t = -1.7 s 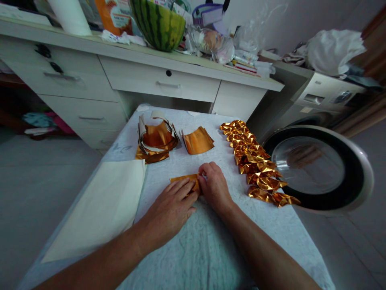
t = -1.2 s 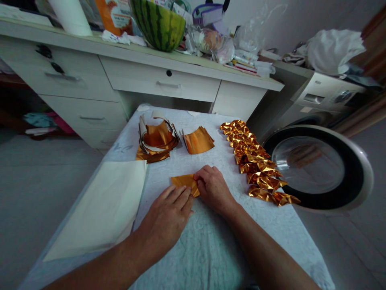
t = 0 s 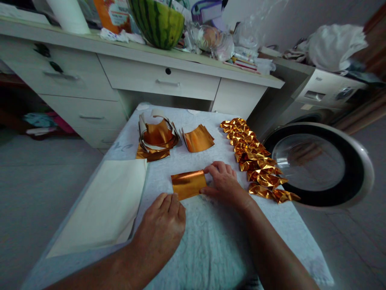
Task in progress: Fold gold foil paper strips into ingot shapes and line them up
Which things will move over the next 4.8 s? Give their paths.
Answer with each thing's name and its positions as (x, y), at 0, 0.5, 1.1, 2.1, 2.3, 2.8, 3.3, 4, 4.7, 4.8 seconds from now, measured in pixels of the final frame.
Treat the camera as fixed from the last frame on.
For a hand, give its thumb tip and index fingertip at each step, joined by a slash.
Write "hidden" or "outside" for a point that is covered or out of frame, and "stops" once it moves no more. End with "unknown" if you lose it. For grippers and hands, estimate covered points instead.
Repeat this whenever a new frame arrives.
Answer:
left hand: (176, 209)/(179, 210) (184, 202)/(186, 199) (188, 198)/(190, 194) (184, 188)/(184, 193) (183, 187)/(182, 193) (182, 186)/(180, 190) (182, 186)/(179, 191) (181, 186)/(180, 189) (185, 190)/(194, 189) (185, 192)/(195, 189)
right hand: (202, 190)/(203, 172) (213, 183)/(210, 170) (200, 192)/(197, 189) (203, 185)/(202, 190) (203, 183)/(202, 188) (202, 183)/(205, 186) (205, 182)/(206, 187) (204, 180)/(206, 185) (205, 181)/(207, 178) (205, 181)/(207, 177)

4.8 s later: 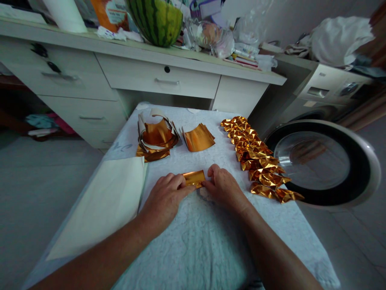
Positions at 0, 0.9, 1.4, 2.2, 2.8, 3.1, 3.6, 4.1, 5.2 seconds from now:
left hand: (185, 192)/(196, 189) (182, 191)/(189, 193) (177, 188)/(179, 189) (174, 190)/(179, 191) (175, 191)/(180, 191) (184, 186)/(180, 186) (176, 187)/(180, 186) (173, 188)/(180, 186) (180, 186)/(184, 167)
right hand: (206, 181)/(208, 177) (198, 182)/(192, 183) (183, 187)/(191, 183) (199, 183)/(201, 165) (207, 177)/(205, 163) (189, 183)/(193, 165) (197, 185)/(194, 170) (200, 184)/(201, 180) (201, 181)/(199, 181)

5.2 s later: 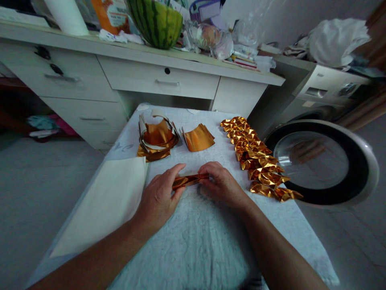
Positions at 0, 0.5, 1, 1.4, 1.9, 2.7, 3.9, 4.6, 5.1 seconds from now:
gold foil paper sheet with white back: (189, 180) (189, 174) (192, 185) (192, 183) (191, 181) (190, 179) (187, 172) (190, 182) (192, 188)
left hand: (181, 185)/(184, 166) (181, 182)/(179, 164) (180, 181)/(180, 165) (177, 176)/(177, 163) (178, 176)/(174, 163) (187, 185)/(191, 181) (174, 177)/(175, 179) (178, 177)/(173, 169) (178, 187)/(182, 189)
right hand: (201, 180)/(199, 180) (202, 175)/(201, 177) (203, 173)/(202, 175) (205, 171)/(206, 173) (205, 171)/(206, 164) (196, 175)/(198, 175) (200, 170)/(200, 170) (201, 174)/(206, 164) (204, 178)/(203, 179)

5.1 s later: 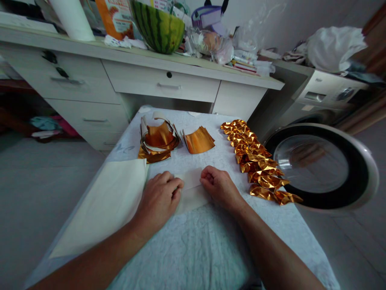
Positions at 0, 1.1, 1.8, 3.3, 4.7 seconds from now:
left hand: (178, 189)/(182, 191) (181, 194)/(196, 191) (187, 194)/(195, 191) (184, 188)/(188, 181) (181, 189)/(173, 186)
right hand: (204, 181)/(202, 182) (207, 200)/(197, 194) (205, 198)/(196, 199) (201, 186)/(201, 190) (203, 187)/(204, 188)

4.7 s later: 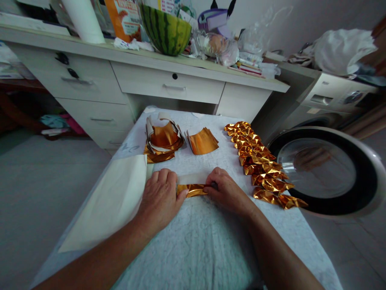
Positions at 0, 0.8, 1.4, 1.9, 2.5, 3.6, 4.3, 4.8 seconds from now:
gold foil paper sheet with white back: (192, 185) (192, 185) (192, 185) (194, 189) (195, 176) (193, 174) stops
left hand: (185, 189)/(177, 186) (185, 189)/(178, 182) (184, 188)/(182, 178) (186, 189)/(185, 190) (188, 181)/(183, 175) (183, 175)/(184, 175) stops
right hand: (207, 188)/(207, 190) (204, 187)/(206, 189) (201, 187)/(204, 173) (204, 188)/(205, 187) (205, 178)/(213, 172) (202, 180)/(208, 183) stops

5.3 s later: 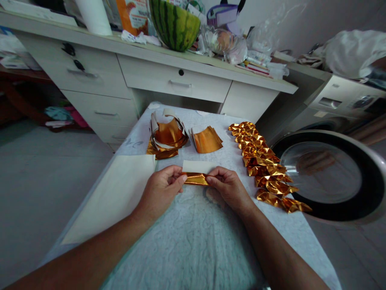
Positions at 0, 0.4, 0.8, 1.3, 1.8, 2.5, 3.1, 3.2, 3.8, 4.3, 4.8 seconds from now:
gold foil paper sheet with white back: (197, 173) (196, 173) (196, 173) (196, 173) (196, 174) (196, 178) (196, 179) stops
left hand: (189, 176)/(187, 176) (187, 174)/(187, 175) (187, 175)/(187, 176) (186, 174)/(186, 175) (184, 174)/(184, 177) (183, 180)/(181, 184) (182, 179)/(181, 171) (181, 179)/(181, 169) (188, 185)/(195, 185) (185, 193)/(191, 189) (177, 201)/(185, 191)
right hand: (206, 178)/(209, 182) (205, 178)/(209, 182) (205, 179)/(210, 182) (205, 178)/(209, 182) (205, 179)/(213, 180) (211, 179)/(212, 166) (212, 180)/(209, 166) (212, 180)/(207, 169) (207, 179)/(200, 182) (203, 186)/(195, 190) (196, 187)/(193, 189)

